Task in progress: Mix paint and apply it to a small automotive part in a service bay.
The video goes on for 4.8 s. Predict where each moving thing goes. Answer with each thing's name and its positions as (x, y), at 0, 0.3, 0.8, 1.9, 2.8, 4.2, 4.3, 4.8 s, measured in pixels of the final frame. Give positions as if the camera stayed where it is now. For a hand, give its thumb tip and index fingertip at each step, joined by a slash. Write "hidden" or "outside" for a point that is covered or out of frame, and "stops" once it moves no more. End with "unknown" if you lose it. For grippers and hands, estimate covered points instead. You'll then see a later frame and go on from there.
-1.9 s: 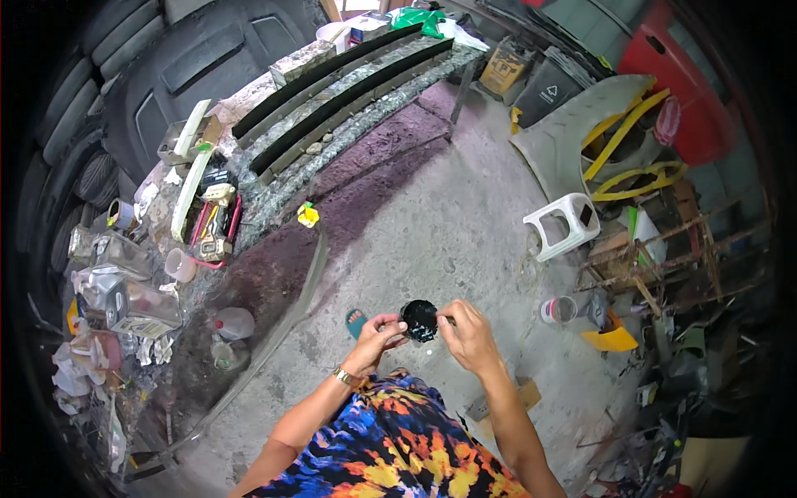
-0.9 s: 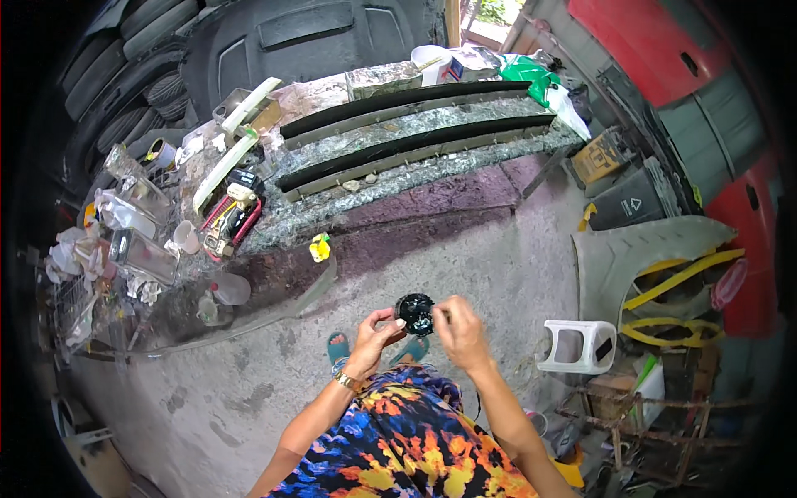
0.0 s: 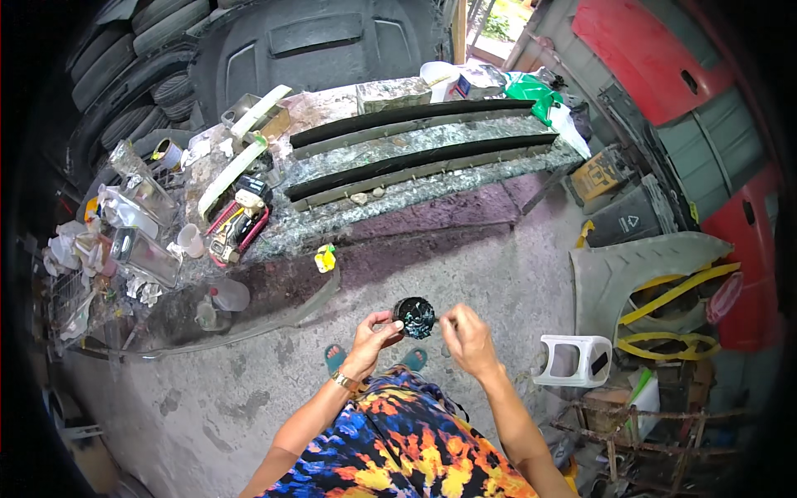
small paintbrush: (438, 319) (444, 318) (434, 330) (432, 327) (424, 327) stops
right hand: (441, 318)/(445, 317) (451, 319)/(456, 318) (435, 329)/(441, 326) (440, 327)/(445, 326) (427, 327)/(434, 325) stops

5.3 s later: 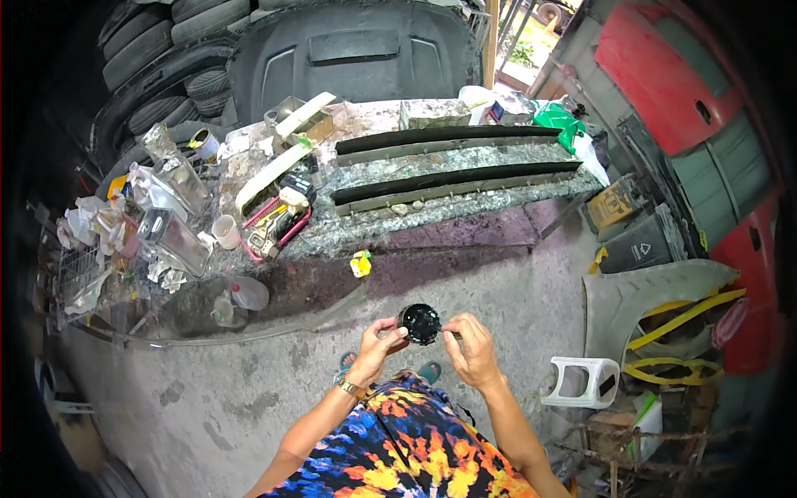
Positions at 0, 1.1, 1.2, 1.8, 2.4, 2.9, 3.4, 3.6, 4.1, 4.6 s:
small cup of black paint: (418, 324) (355, 310) (356, 308) (297, 359) (240, 403) (249, 385) (252, 380) (249, 376) (256, 376) (262, 376)
small paintbrush: (442, 329) hidden hidden (324, 350) (277, 371) (258, 379) (261, 374) (258, 371) hidden hidden
translucent plastic jug with red cap: (248, 293) (248, 293) (248, 293) (248, 293) (248, 293) (253, 287) (247, 294) (234, 308) (247, 367) (260, 370)
left hand: (401, 328)/(398, 320) (340, 316)/(340, 305) (341, 313)/(339, 302) (286, 377)/(282, 365) (233, 414)/(229, 407) (244, 394)/(244, 390) (247, 386)/(247, 382) (243, 383)/(244, 378) (250, 380)/(251, 376) (257, 380)/(256, 375)
right hand: (447, 332)/(448, 326) (451, 322)/(453, 310) (455, 327)/(454, 318) (416, 298)/(416, 301) (298, 333)/(301, 335) (254, 289)/(261, 284) (244, 277)/(249, 279) (230, 291)/(237, 290) (245, 356)/(250, 348) (263, 372)/(266, 363)

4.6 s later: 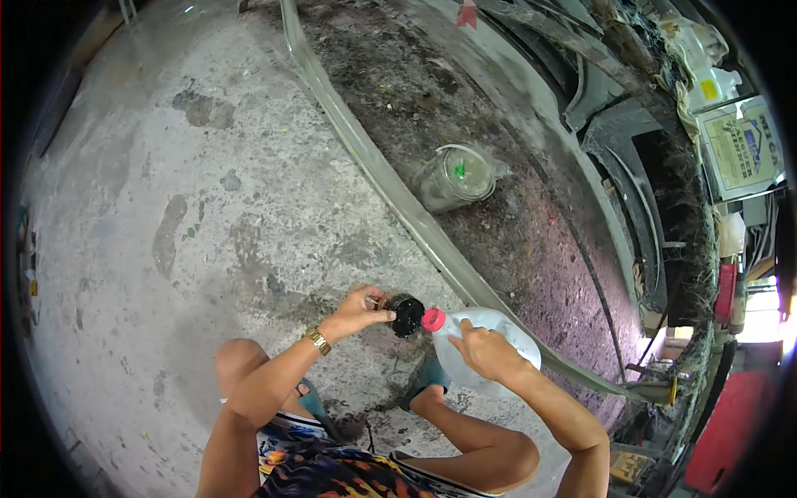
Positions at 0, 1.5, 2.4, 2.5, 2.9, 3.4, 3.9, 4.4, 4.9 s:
small cup of black paint: (403, 315) (416, 317) (396, 299) (409, 299) (417, 317) (611, 484) outside (686, 487) (699, 453)
small paintbrush: hidden hidden (417, 318) (428, 316) (449, 341) outside hidden hidden (721, 458)
translucent plastic jug with red cap: (484, 349) (487, 363) (522, 225) (527, 227) (517, 235) stops
left hand: (393, 314)/(387, 296) (408, 314)/(402, 301) (383, 297)/(379, 283) (389, 297)/(385, 282) (405, 326)/(398, 299) outside/(585, 463) unknown
right hand: (453, 338)/(468, 331) (464, 353)/(479, 344) (547, 222)/(546, 223) (541, 222)/(542, 222) (542, 257)/(551, 248) outside/(678, 495) unknown

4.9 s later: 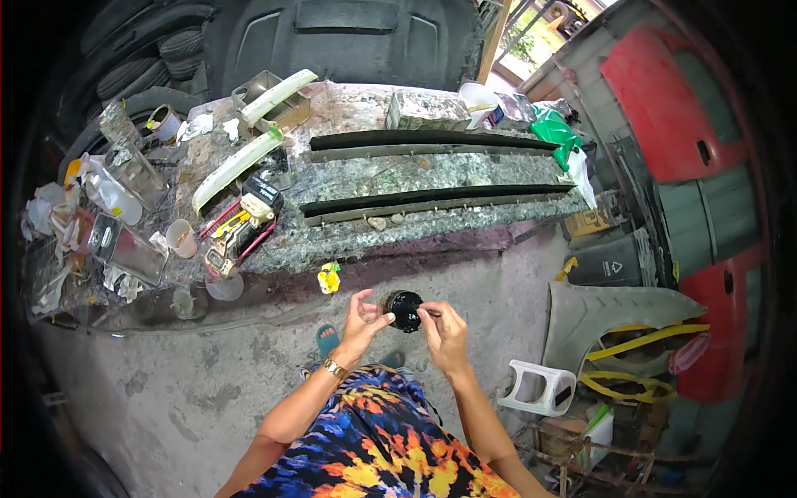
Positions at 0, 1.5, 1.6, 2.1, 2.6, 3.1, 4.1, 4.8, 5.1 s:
small cup of black paint: (403, 310) (428, 300) (426, 300) (429, 301) (432, 305) stops
small paintbrush: (425, 311) (464, 291) (471, 291) (475, 299) (451, 310) (455, 307) (459, 308) (455, 311) (473, 311)
left hand: (390, 314)/(371, 289) (419, 303)/(393, 281) (419, 303)/(394, 281) (420, 304)/(397, 281) (422, 308)/(399, 284) stops
right hand: (421, 313)/(426, 308) (476, 280)/(475, 288) (490, 282)/(489, 289) (485, 300)/(487, 298) (454, 311)/(455, 306) (458, 311)/(457, 305) (457, 311)/(457, 306) (459, 311)/(458, 305) (482, 311)/(485, 309)

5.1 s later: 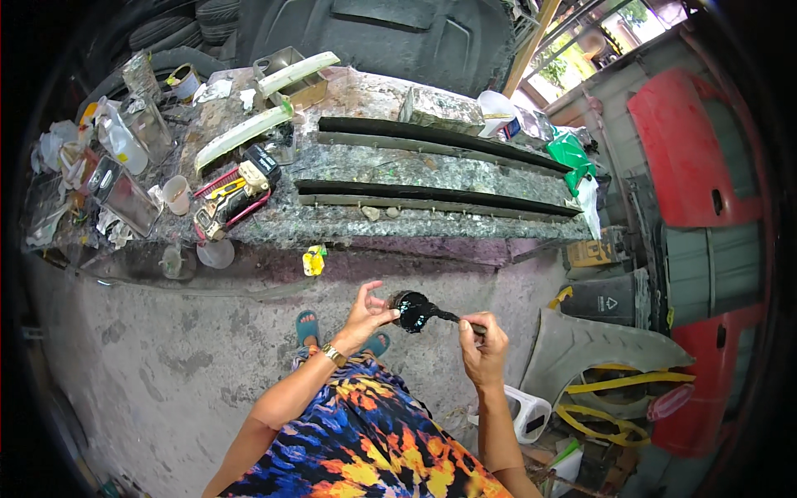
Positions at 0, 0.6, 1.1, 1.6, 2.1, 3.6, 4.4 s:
small cup of black paint: (408, 310) (412, 315) (410, 314) (411, 308) (411, 311) (426, 324) (476, 289)
small paintbrush: (451, 317) (432, 322) (435, 316) (437, 312) (444, 311) (453, 329) (512, 294)
left hand: (398, 311)/(381, 281) (400, 315)/(384, 285) (399, 315)/(382, 285) (401, 308)/(380, 283) (403, 311)/(379, 282) (416, 322)/(399, 288) (469, 290)/(450, 260)
right hand: (460, 319)/(463, 318) (431, 320)/(435, 319) (431, 316)/(437, 318) (437, 306)/(442, 316) (457, 307)/(454, 315) (455, 328)/(458, 330) (511, 296)/(516, 295)

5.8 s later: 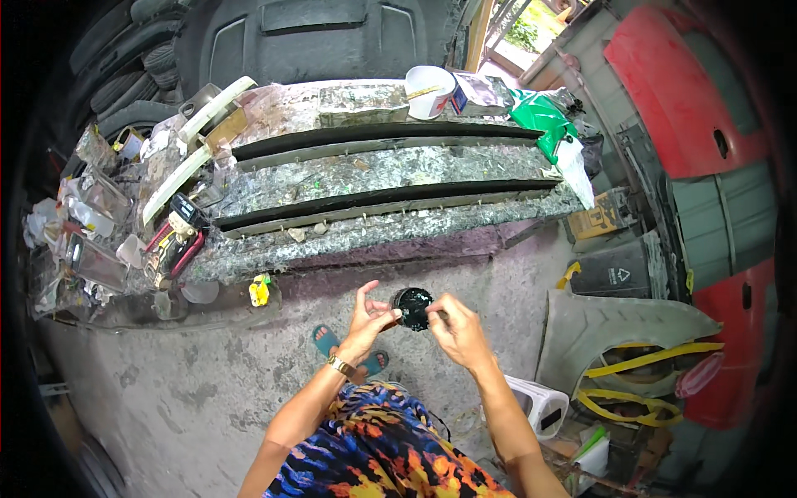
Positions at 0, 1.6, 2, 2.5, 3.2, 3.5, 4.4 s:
small cup of black paint: (412, 308) (393, 306) (395, 305) (395, 307) (384, 299) (378, 291) (373, 279)
small paintbrush: (431, 310) (408, 314) (417, 305) (416, 314) (400, 301) (398, 292) (381, 281)
left hand: (398, 311)/(376, 280) (379, 309)/(356, 280) (384, 307)/(356, 281) (382, 310)/(358, 282) (370, 303)/(348, 276) (367, 295)/(342, 272) (355, 285)/(332, 263)
right hand: (433, 314)/(435, 309) (411, 304)/(417, 305) (422, 288)/(425, 302) (416, 316)/(418, 312) (399, 297)/(408, 299) (398, 281)/(408, 290) (389, 284)/(386, 278)

